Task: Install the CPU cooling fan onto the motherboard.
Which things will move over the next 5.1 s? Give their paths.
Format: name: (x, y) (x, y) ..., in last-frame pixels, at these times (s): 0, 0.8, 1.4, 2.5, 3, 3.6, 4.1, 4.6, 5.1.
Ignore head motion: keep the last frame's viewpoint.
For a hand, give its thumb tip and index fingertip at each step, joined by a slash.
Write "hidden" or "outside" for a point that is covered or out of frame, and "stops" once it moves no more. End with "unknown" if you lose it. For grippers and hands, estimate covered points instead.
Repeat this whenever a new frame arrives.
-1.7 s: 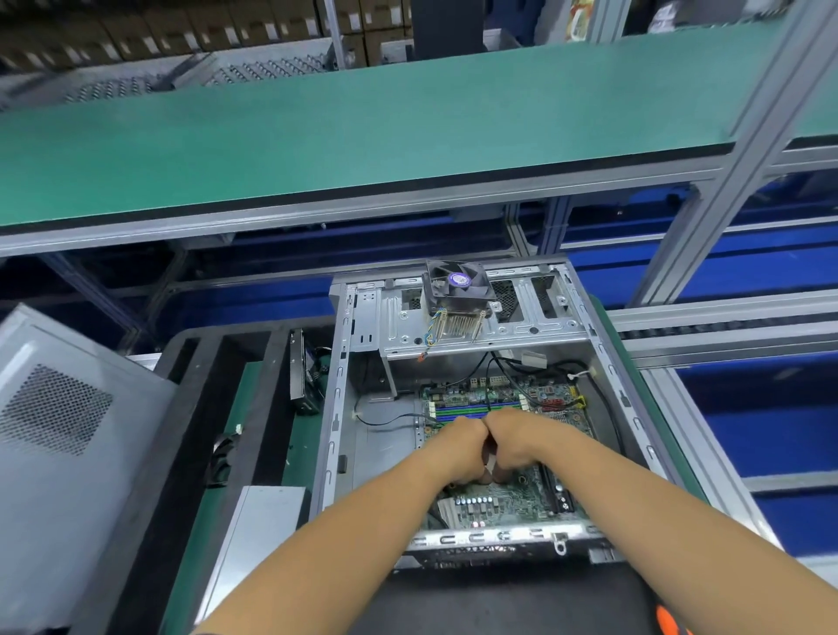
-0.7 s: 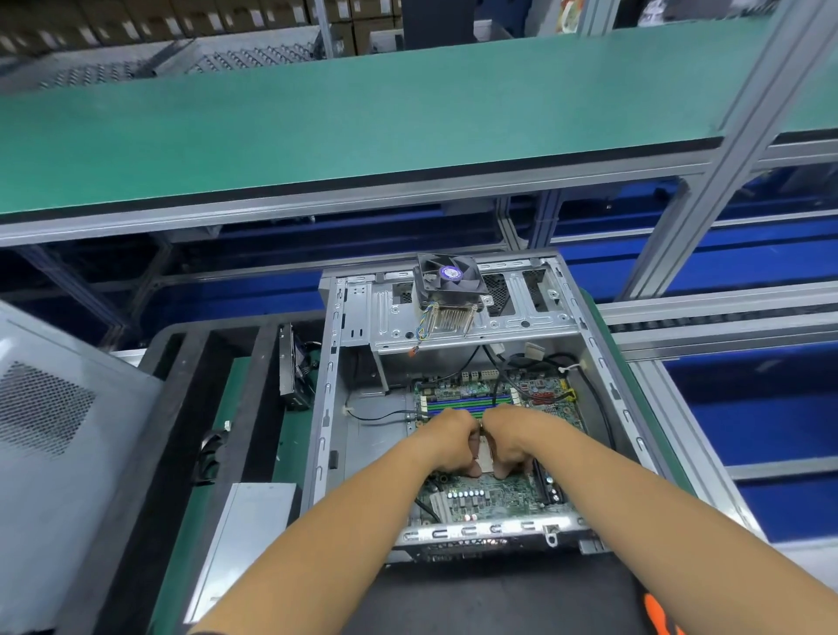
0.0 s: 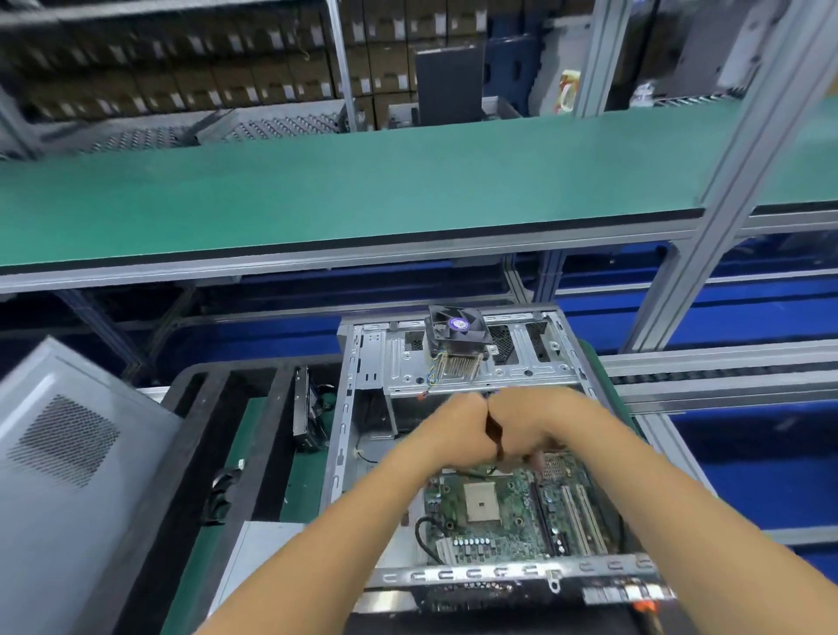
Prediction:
black CPU cooling fan with heatsink: (457, 330) (454, 333) (475, 354) (478, 456) (479, 478) (480, 486) stops
left hand: (489, 442)/(480, 444) (462, 359)/(448, 312) (460, 363)/(446, 327) (447, 448)/(479, 431) (436, 456)/(472, 442) (441, 468)/(468, 458) (439, 465)/(470, 461) (497, 528)/(500, 452) (501, 533)/(502, 454)
right hand: (506, 465)/(512, 455) (457, 378)/(457, 312) (455, 379)/(498, 334) (452, 470)/(487, 414) (512, 521)/(486, 440) (512, 523)/(480, 439) (518, 533)/(493, 444) (549, 498)/(518, 465) (541, 480)/(528, 476)

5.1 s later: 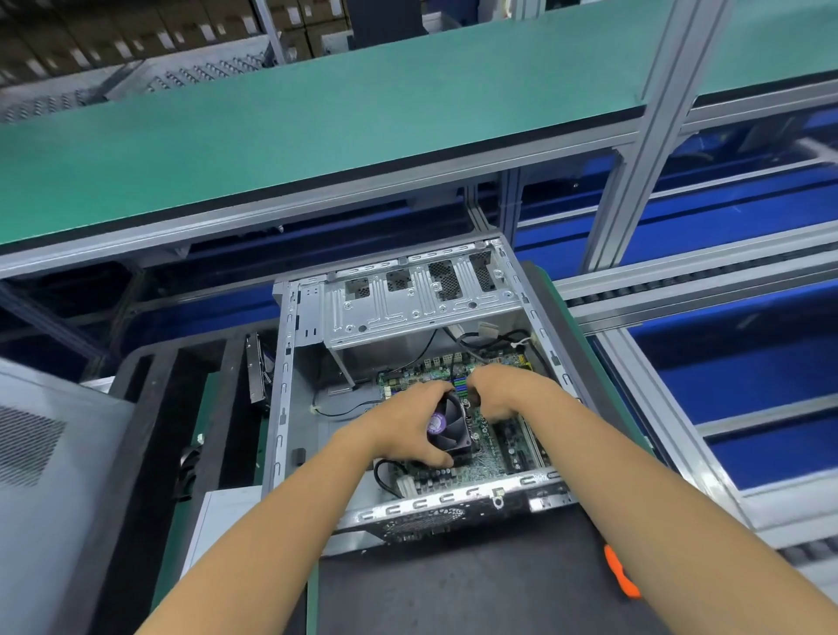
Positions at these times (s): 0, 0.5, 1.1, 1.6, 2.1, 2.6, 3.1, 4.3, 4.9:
left hand: (455, 462)/(454, 388) (454, 426)/(453, 393) (369, 390)/(392, 397) (389, 426)/(391, 418) (362, 405)/(382, 413) (370, 397)/(377, 401) (378, 391)/(366, 399) (371, 409)/(373, 418) (378, 414)/(377, 422)
right hand: (494, 407)/(483, 405) (456, 381)/(463, 397) (445, 392)/(461, 409) (446, 393)/(453, 401) (428, 408)/(442, 401) (450, 459)/(432, 385) (448, 458)/(432, 391) (449, 459)/(432, 392) (451, 459)/(436, 401)

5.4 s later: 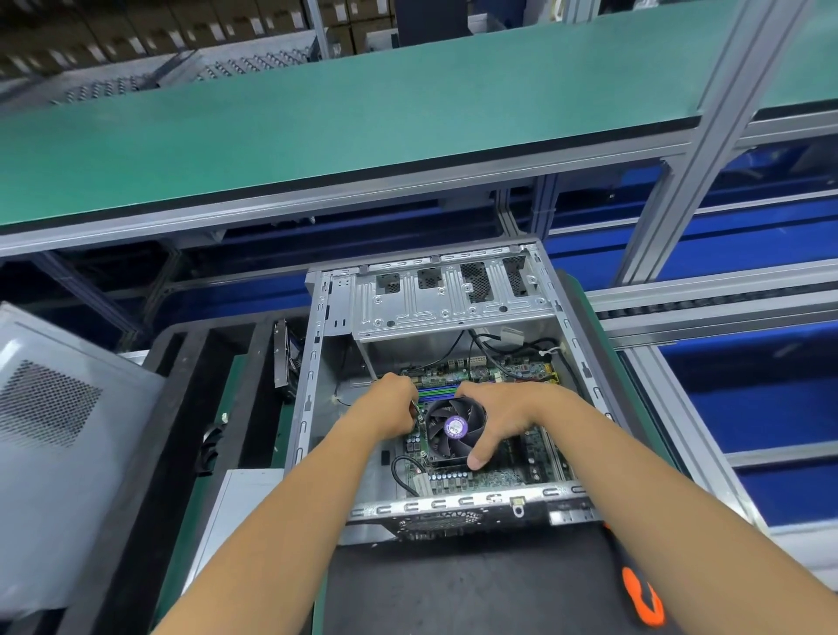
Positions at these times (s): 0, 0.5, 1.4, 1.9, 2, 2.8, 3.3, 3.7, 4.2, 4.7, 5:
left hand: (398, 412)/(400, 418) (393, 413)/(398, 415) (397, 404)/(412, 406) (398, 418)/(398, 413) (399, 422)/(393, 416) (403, 422)/(398, 418) (399, 419)/(396, 416) (399, 419)/(393, 415) (399, 417)/(397, 416) stops

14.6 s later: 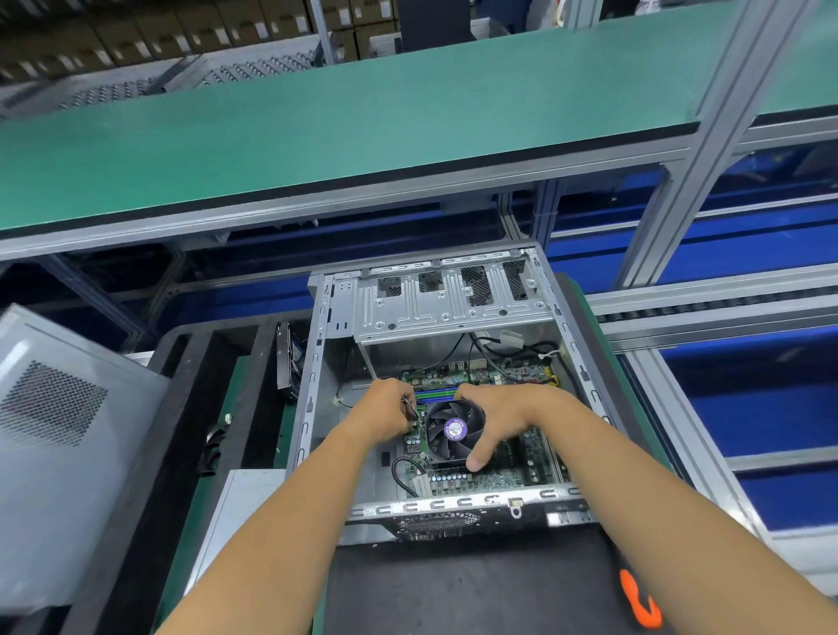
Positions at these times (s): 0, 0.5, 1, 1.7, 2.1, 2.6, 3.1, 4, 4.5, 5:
left hand: (403, 419)/(411, 415) (395, 418)/(411, 417) (405, 424)/(410, 413) (395, 418)/(398, 418) (469, 429)/(462, 400) (465, 473)/(468, 404) (469, 476)/(469, 404) (420, 385)/(430, 385) (548, 386)/(548, 384) (649, 454)/(639, 461)
right hand: (467, 462)/(455, 399) (468, 464)/(454, 393) (467, 463)/(453, 393) (467, 464)/(455, 399) (478, 385)/(487, 402) (464, 409)/(494, 412) (464, 410)/(491, 416) (509, 352)/(484, 357) (589, 327)/(581, 333) (669, 501)/(669, 513)

